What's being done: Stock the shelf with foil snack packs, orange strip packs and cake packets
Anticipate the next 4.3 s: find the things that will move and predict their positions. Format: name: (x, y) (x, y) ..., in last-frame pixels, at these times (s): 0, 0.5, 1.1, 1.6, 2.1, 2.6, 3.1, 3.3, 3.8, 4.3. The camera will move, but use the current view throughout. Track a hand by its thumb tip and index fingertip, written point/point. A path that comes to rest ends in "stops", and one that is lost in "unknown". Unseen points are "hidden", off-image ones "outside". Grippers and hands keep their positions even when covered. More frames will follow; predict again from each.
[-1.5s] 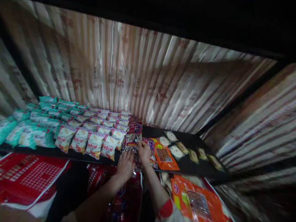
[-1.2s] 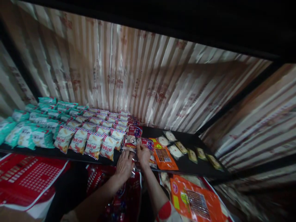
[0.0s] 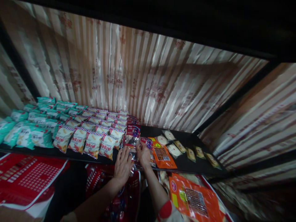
right hand: (138, 144)/(140, 142) (135, 142)/(135, 135) (129, 136)/(131, 131) (127, 136)/(128, 129) (126, 137)/(128, 129) (126, 137)/(128, 129) (126, 137)/(128, 130) (126, 137)/(128, 130) (125, 137)/(128, 129) (146, 138)/(148, 134)

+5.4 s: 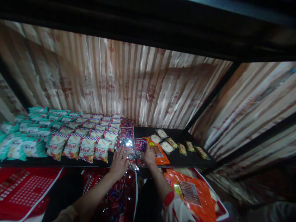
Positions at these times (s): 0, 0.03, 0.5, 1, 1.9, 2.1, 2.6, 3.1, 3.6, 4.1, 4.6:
red and purple foil snack pack: (141, 152) (141, 152) (143, 153) (138, 149) (127, 143) (126, 145) (125, 148) (126, 147) stops
left hand: (126, 160)/(128, 152) (126, 160)/(128, 152) (126, 160)/(128, 151) (126, 160)/(128, 152) (122, 160)/(121, 148) (119, 161)/(119, 148) (119, 159)/(122, 152) (123, 156)/(124, 148) (125, 159)/(125, 147) stops

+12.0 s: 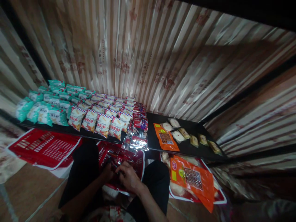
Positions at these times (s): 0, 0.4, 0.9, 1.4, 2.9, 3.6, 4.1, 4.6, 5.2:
red and purple foil snack pack: (114, 168) (123, 168) (136, 163) (142, 151) (149, 113) (144, 107) (142, 107) stops
left hand: (117, 172)/(120, 166) (121, 174)/(124, 170) (131, 167)/(132, 164) (139, 152)/(136, 154) (144, 126)/(146, 120) (142, 114)/(143, 111) stops
right hand: (123, 174)/(115, 174) (129, 160)/(125, 158) (144, 148)/(147, 139) (148, 153)/(149, 146) (153, 117)/(154, 113) (147, 110)/(148, 106) (145, 111)/(145, 106) stops

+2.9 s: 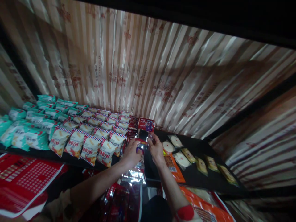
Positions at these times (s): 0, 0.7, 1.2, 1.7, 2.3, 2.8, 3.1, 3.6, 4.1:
red and purple foil snack pack: (144, 133) (138, 125) (137, 125) stops
left hand: (138, 151)/(141, 142) (137, 133)/(138, 130) (137, 133)/(138, 130) (138, 133)/(139, 131) (139, 132)/(140, 131) (139, 134)/(140, 132) (138, 135)/(139, 131) (138, 135)/(138, 129) (139, 136)/(138, 128)
right hand: (149, 138)/(150, 132) (142, 129)/(143, 123) (140, 129)/(141, 123) (141, 129)/(141, 124) (142, 128)/(140, 124) (139, 127)/(140, 124) (138, 127)/(139, 123) (134, 127)/(134, 122) (134, 127)/(134, 123)

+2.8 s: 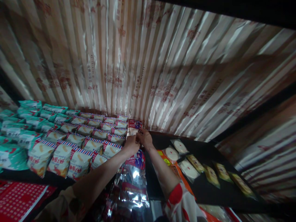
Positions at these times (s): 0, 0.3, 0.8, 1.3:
right hand: (138, 133)/(138, 129) (136, 133)/(138, 128) (132, 133)/(132, 127) (132, 133)/(132, 128)

